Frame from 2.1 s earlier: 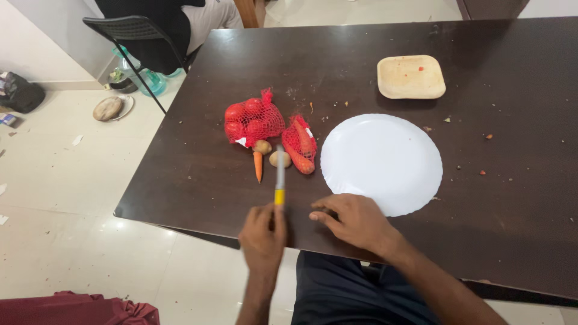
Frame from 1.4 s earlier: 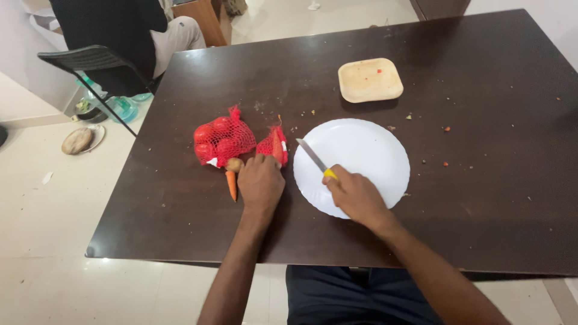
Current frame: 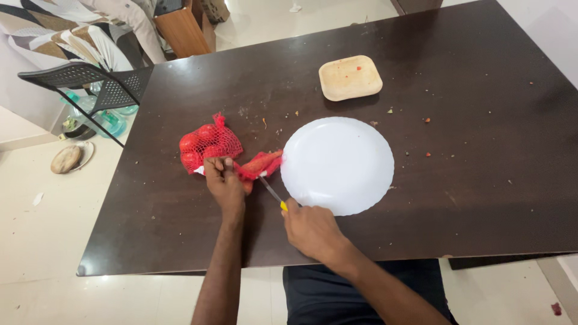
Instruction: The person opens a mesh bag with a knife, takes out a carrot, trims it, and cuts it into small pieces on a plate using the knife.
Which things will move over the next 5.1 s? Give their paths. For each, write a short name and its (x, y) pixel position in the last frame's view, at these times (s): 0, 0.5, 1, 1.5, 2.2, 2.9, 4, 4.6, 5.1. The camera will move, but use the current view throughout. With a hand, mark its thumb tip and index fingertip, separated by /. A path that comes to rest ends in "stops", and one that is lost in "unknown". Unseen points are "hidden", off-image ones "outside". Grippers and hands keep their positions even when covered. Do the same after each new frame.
yellow-handled knife: (278, 199) (250, 152) (252, 135) (248, 159) (265, 149) (254, 152) (279, 130) (269, 142) (253, 164)
red mesh bag of carrots: (256, 167) (250, 169) (259, 168) (251, 166) (251, 161) (253, 170) (250, 158) (253, 163) (247, 175)
carrot: hidden hidden hidden hidden hidden hidden (265, 142) (254, 170) (250, 175)
left hand: (229, 159)/(223, 167) (235, 158)/(229, 163) (254, 160)/(250, 159) (230, 158)/(234, 163) (245, 175)/(242, 157) (239, 161)/(239, 153) (247, 168)/(237, 151) (239, 166)/(233, 157) (229, 163)/(227, 155)
right hand: (282, 213)/(293, 212) (256, 169)/(262, 158) (260, 140)/(258, 137) (254, 165)/(260, 160) (264, 159)/(259, 151) (257, 164)/(256, 162) (263, 147)/(266, 141) (260, 160)/(268, 158) (251, 184)/(252, 163)

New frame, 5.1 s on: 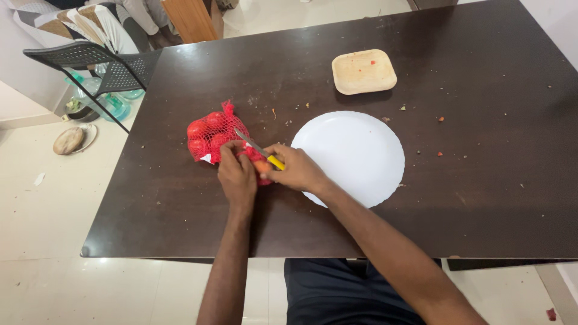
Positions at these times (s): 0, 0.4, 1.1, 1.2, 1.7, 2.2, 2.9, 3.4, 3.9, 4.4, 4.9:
yellow-handled knife: (266, 154) (269, 153) (335, 102) (341, 108) (379, 108) (378, 108) (367, 131) (361, 134) (358, 140) stops
red mesh bag of carrots: (258, 165) (259, 168) (238, 169) (244, 170) stops
carrot: (262, 166) (264, 163) (292, 121) (308, 127) (353, 122) (334, 127) (338, 138) (337, 140) (339, 145) stops
left hand: (241, 153)/(239, 144) (240, 153)/(242, 149) (237, 163)/(235, 151) (238, 160)/(229, 145) (365, 139)/(359, 108) (346, 132)/(341, 120) (344, 142)/(347, 136) (344, 147)/(344, 138) (350, 153)/(344, 142) (349, 154)/(347, 146) (348, 149)/(348, 148)
right hand: (262, 175)/(263, 154) (275, 170)/(268, 155) (305, 132)/(309, 109) (314, 137)/(316, 112) (361, 131)/(360, 109) (380, 113)/(373, 130) (365, 140)/(369, 149) (353, 149)/(373, 148) (352, 155)/(371, 156) (352, 154)/(373, 151) (352, 154)/(376, 152)

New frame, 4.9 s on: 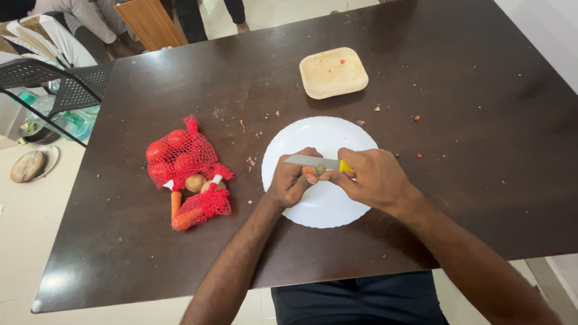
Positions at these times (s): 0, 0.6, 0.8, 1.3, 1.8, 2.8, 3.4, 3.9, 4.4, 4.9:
yellow-handled knife: (331, 164) (332, 166) (332, 164) (330, 165) (347, 141) (358, 132) (369, 123) (341, 150) stops
carrot: (309, 171) (313, 173) (314, 170) (313, 170) (315, 163) (303, 139) (321, 158) (316, 156) (319, 163) (321, 161)
green carrot top slice: hidden hidden (328, 166) (327, 165) (344, 152) (381, 126) stops
left hand: (317, 174)/(319, 170) (320, 176)/(324, 175) (321, 173)/(328, 173) (320, 172)/(325, 173) (317, 169)/(324, 166) (292, 146)/(287, 128) (335, 159)/(331, 148) (323, 154)/(326, 147) (327, 161)/(329, 153) (322, 160)/(330, 156)
right hand: (324, 177)/(349, 171) (325, 179)/(347, 172) (326, 176)/(346, 171) (324, 176)/(345, 175) (350, 141)/(350, 156) (336, 148)/(335, 135) (351, 137)/(349, 137) (329, 165)/(345, 164) (330, 164)/(340, 165) (327, 160)/(350, 162)

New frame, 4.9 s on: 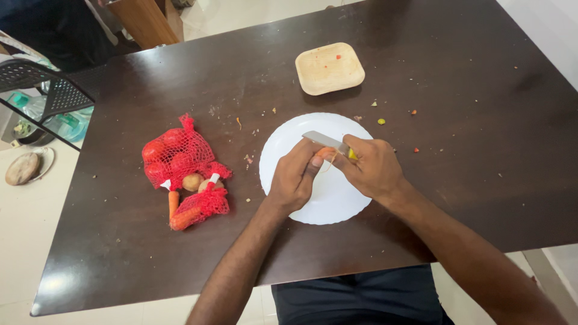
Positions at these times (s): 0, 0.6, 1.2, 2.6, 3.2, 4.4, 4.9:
yellow-handled knife: (341, 147) (340, 145) (336, 139) (323, 136) (318, 138) (377, 106) (377, 97)
carrot: (319, 156) (319, 153) (319, 151) (302, 134) (299, 132) (285, 126) (305, 145)
carrot tip with thin root: hidden hidden hidden hidden (308, 123) (362, 120) (381, 117)
left hand: (320, 155)/(328, 151) (324, 153)/(329, 147) (326, 151)/(329, 140) (309, 133)/(307, 128) (307, 131)/(305, 128) (286, 122)/(295, 124) (294, 129)/(300, 118)
right hand: (325, 155)/(348, 157) (331, 149)/(347, 158) (342, 131)/(355, 162) (328, 154)/(335, 149) (323, 157)/(331, 147) (364, 124)/(366, 117) (365, 119)/(361, 115)

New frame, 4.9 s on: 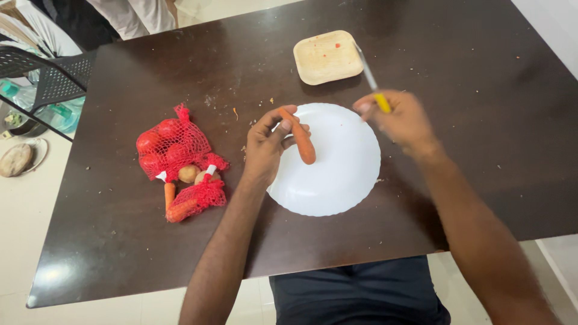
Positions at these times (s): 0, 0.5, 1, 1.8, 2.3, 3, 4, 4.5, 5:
yellow-handled knife: (374, 88) (332, 123) (341, 117) (345, 117) (332, 157) (327, 163) (327, 166) (325, 164) (325, 161)
carrot: (301, 138) (305, 132) (319, 132) (317, 148) (318, 145) stops
carrot tip with thin root: (380, 109) (399, 106) stops
left hand: (290, 122)/(296, 110) (289, 118)/(291, 105) (262, 92)/(265, 86) (320, 171)/(308, 141) (318, 170)/(312, 143) (319, 167)/(312, 145) (317, 165)/(314, 146) (311, 161)/(312, 143) (309, 156)/(312, 130)
right hand: (362, 110)/(358, 107) (319, 159)/(314, 143) (327, 146)/(332, 130) (351, 140)/(354, 127) (336, 197)/(346, 158) (335, 201)/(340, 166) (334, 202)/(338, 171) (331, 197)/(333, 165) (334, 192)/(337, 162)

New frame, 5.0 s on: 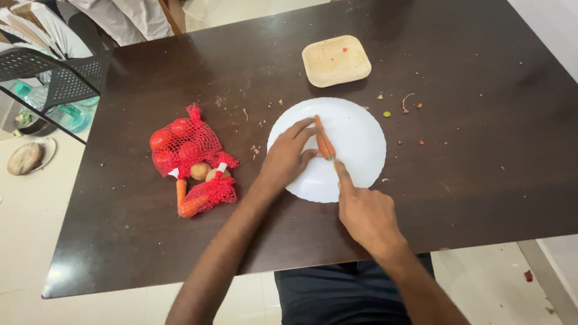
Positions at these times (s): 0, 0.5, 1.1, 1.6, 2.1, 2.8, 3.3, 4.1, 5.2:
yellow-handled knife: (332, 158) (341, 174) (345, 181) (352, 185) (379, 175) (359, 153) (360, 150) (362, 145) (346, 154)
carrot: (324, 141) (324, 159) (324, 158) (324, 159) (321, 136) (327, 143) (326, 138) (342, 137) (331, 146)
left hand: (316, 153)/(319, 128) (317, 166)/(332, 154) (315, 164)/(330, 152) (319, 168)/(330, 152) (321, 144)/(322, 130) (326, 148)/(335, 133) (324, 140)/(333, 131) (332, 153)/(341, 133) (304, 119)/(331, 115)
right hand: (341, 188)/(343, 159) (347, 189)/(358, 190) (356, 198)/(365, 199) (362, 199)/(373, 199) (388, 197)/(395, 196) (366, 171)/(364, 172) (368, 168)/(367, 168) (368, 159)/(374, 161) (354, 152)/(357, 165)

